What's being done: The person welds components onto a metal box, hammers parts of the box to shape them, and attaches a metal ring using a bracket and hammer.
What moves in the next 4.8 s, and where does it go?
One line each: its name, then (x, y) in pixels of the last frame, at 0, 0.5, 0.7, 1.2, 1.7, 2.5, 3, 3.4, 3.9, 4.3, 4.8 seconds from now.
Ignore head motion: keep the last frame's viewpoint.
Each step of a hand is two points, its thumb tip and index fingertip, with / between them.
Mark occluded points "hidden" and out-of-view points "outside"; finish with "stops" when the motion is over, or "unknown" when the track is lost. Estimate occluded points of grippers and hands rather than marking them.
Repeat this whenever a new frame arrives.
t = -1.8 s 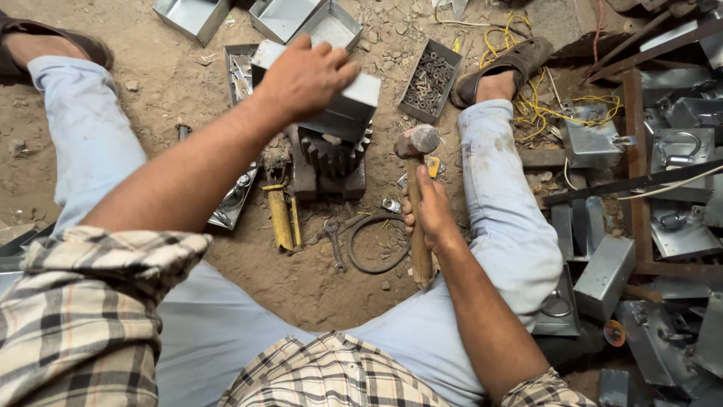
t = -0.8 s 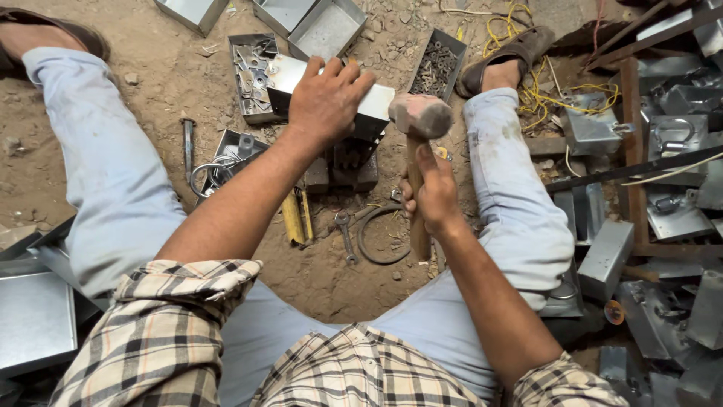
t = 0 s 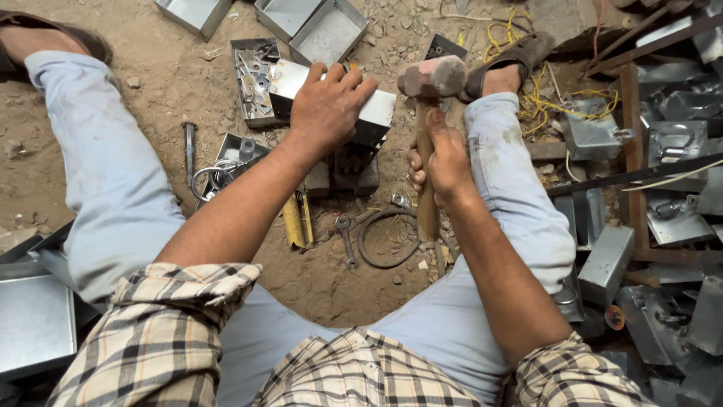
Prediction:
open rectangular metal box: (333, 103) (327, 105) (324, 99) (342, 109) (336, 100) (340, 103) (336, 104) (339, 104) (330, 134) (339, 131) (339, 124)
wooden-handled hammer: (428, 136) (436, 156) (433, 195) (437, 204) (439, 206) (444, 142) (420, 146) (438, 145) (417, 229) (403, 252) (370, 273)
left hand: (343, 100)/(367, 81) (336, 108)/(361, 84) (337, 100)/(361, 74) (377, 86)/(323, 23) (330, 53)/(263, 31) (357, 79)/(348, 80) (352, 82)/(343, 81) (354, 83)/(346, 83) (344, 166)/(353, 124) (321, 143)/(328, 152) (300, 157)/(288, 135)
right hand: (438, 111)/(414, 144) (435, 133)/(420, 158) (434, 171)/(420, 193) (431, 173)/(417, 197) (430, 175)/(416, 199) (449, 140)/(421, 167) (423, 128)/(405, 159) (436, 128)/(424, 152) (403, 212)/(405, 218) (388, 230)/(387, 235) (360, 273)/(366, 266)

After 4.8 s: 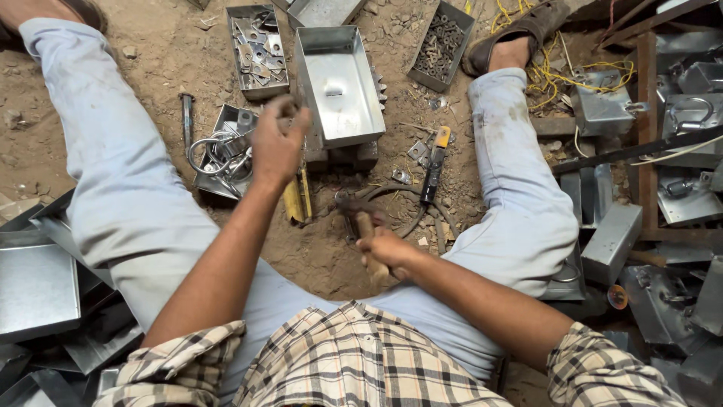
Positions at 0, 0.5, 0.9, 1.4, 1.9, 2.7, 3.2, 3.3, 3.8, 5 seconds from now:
wooden-handled hammer: (367, 235) (337, 233) (341, 237) (335, 243) stops
metal ring with bracket: (212, 154) (212, 154) (212, 154) (212, 154) (212, 154) (223, 155) (327, 188) (330, 190) (321, 197) (325, 179)
left hand: (300, 119)/(289, 97) (327, 118)/(320, 96) (290, 117)/(285, 101) (158, 125)/(161, 119) (181, 130)/(178, 123) (223, 144)/(215, 146) (335, 187)/(323, 185) (340, 194)/(330, 193) (322, 165)/(320, 182) (309, 154)/(316, 166)
right hand: (361, 241)/(367, 236) (354, 253)/(349, 230) (363, 247)/(359, 235) (387, 192)/(389, 174) (375, 182)/(378, 170) (369, 189)/(372, 176) (333, 202)/(344, 169) (329, 198)/(337, 177) (323, 216)/(324, 210) (337, 202)/(332, 186)

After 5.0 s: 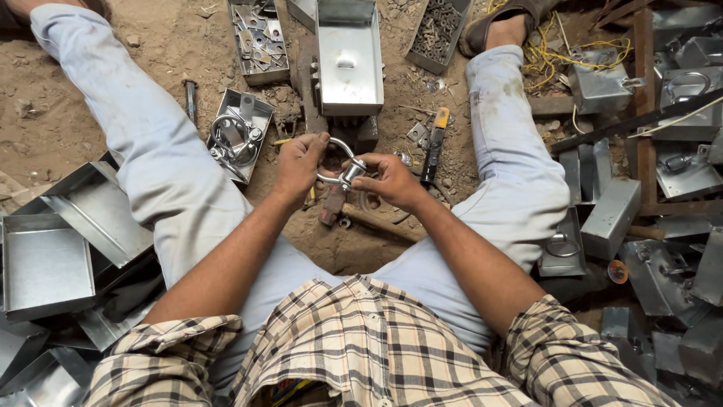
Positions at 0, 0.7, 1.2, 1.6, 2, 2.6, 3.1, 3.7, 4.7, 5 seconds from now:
metal ring with bracket: (338, 163) (343, 170) (337, 162) (335, 163) (340, 166) (339, 170) (337, 162) (335, 161) (344, 164) (379, 137)
left hand: (324, 136)/(330, 149) (331, 145)/(336, 156) (319, 133)/(325, 150) (321, 134)/(328, 143) (332, 140)/(331, 142) (332, 147)/(334, 153) (316, 135)/(325, 147) (328, 143)/(328, 143) (315, 146)/(339, 164) (357, 291)/(352, 283)
right hand: (353, 182)/(347, 167) (354, 190)/(347, 177) (360, 176)/(355, 163) (360, 176)/(363, 183) (355, 197)/(356, 194) (361, 185)/(367, 192) (365, 180)/(358, 176) (367, 170)/(361, 170) (382, 159)/(367, 163) (420, 138)/(404, 144)

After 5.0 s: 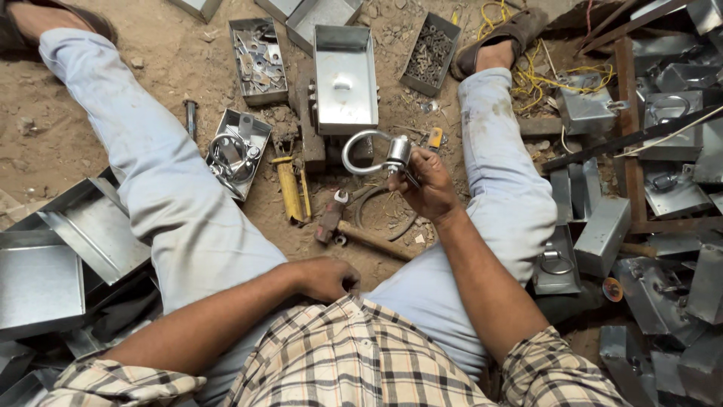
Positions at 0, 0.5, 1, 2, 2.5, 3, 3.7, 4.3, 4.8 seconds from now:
open rectangular metal box: (345, 79) (345, 79) (345, 79) (345, 79) (345, 79) (345, 79) (350, 74) (345, 77) (366, 87)
metal ring with bracket: (376, 153) (368, 153) (369, 150) (363, 153) (368, 159) (327, 183) (301, 180) (299, 177) (332, 68)
left hand: (354, 305)/(349, 297) (362, 307)/(351, 300) (360, 314)/(352, 304) (369, 313)/(359, 310) (328, 181)/(340, 214) (307, 161)/(320, 180) (268, 149)/(294, 164) (264, 147)/(292, 160) (297, 21)/(314, 53)
right hand: (416, 154)/(401, 159) (408, 154)/(392, 161) (409, 152)/(393, 158) (405, 154)/(389, 160) (407, 155)/(391, 163) (356, 185)/(352, 186) (324, 140)/(339, 115) (381, 114)/(350, 96) (407, 139)/(405, 131)

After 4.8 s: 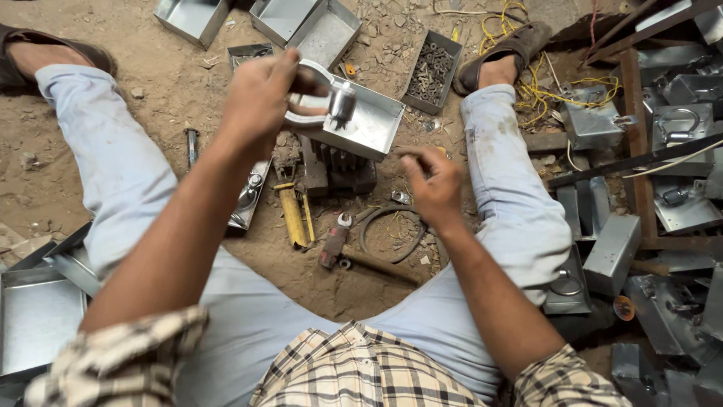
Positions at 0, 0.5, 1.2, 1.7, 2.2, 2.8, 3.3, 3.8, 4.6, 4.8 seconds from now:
wooden-handled hammer: (361, 258) (359, 257) (357, 255) (395, 205) (427, 82) (403, 127) (398, 150) (413, 110) (420, 83) (406, 145)
metal ring with bracket: (323, 97) (339, 102) (340, 103) (345, 101) (346, 103) (341, 100) (351, 110) (345, 109) (343, 109) (350, 112)
left hand: (286, 54)/(304, 83) (325, 65)/(331, 88) (339, 73)/(329, 78) (343, 76)/(332, 75) (345, 81)/(335, 77) (340, 78)/(327, 75) (356, 88)/(340, 79) (343, 85)/(330, 83) (343, 88)/(329, 84) (344, 83)/(326, 76)
right hand: (401, 163)/(399, 154) (366, 253)/(364, 245) (364, 268)/(363, 250) (386, 203)/(385, 212) (432, 88)/(408, 120) (397, 97)/(393, 134) (388, 122)/(392, 154) (424, 89)/(412, 124) (438, 89)/(411, 124) (399, 107)/(400, 144)

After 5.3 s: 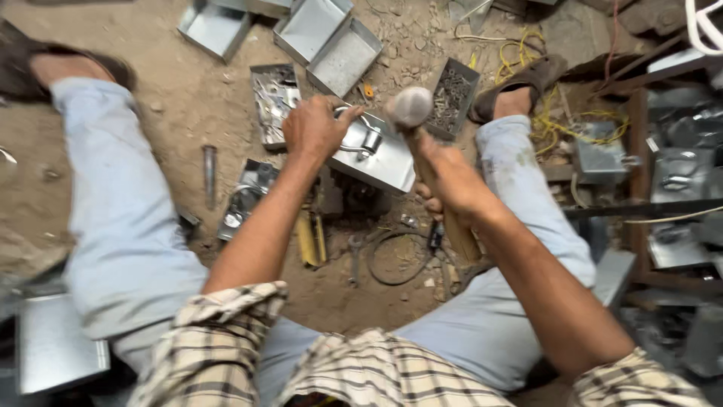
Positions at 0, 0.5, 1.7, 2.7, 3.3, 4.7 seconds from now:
open rectangular metal box: (373, 153) (373, 153) (373, 153) (370, 141) (376, 148) (363, 139)
wooden-handled hammer: (433, 164) (441, 146) (431, 191) (452, 225) (439, 170) (442, 214)
metal ring with bracket: (360, 132) (362, 134) (355, 145) (363, 154) (377, 162) (369, 149)
left hand: (364, 112)/(344, 108) (362, 116)/(344, 111) (359, 122)/(342, 121) (387, 198)/(368, 183) (387, 199)/(372, 194) (389, 182)/(368, 171)
right hand: (424, 140)/(422, 174) (440, 128)/(429, 168) (424, 164)/(418, 192) (465, 201)/(440, 229) (431, 136)/(425, 169) (445, 192)/(431, 217)

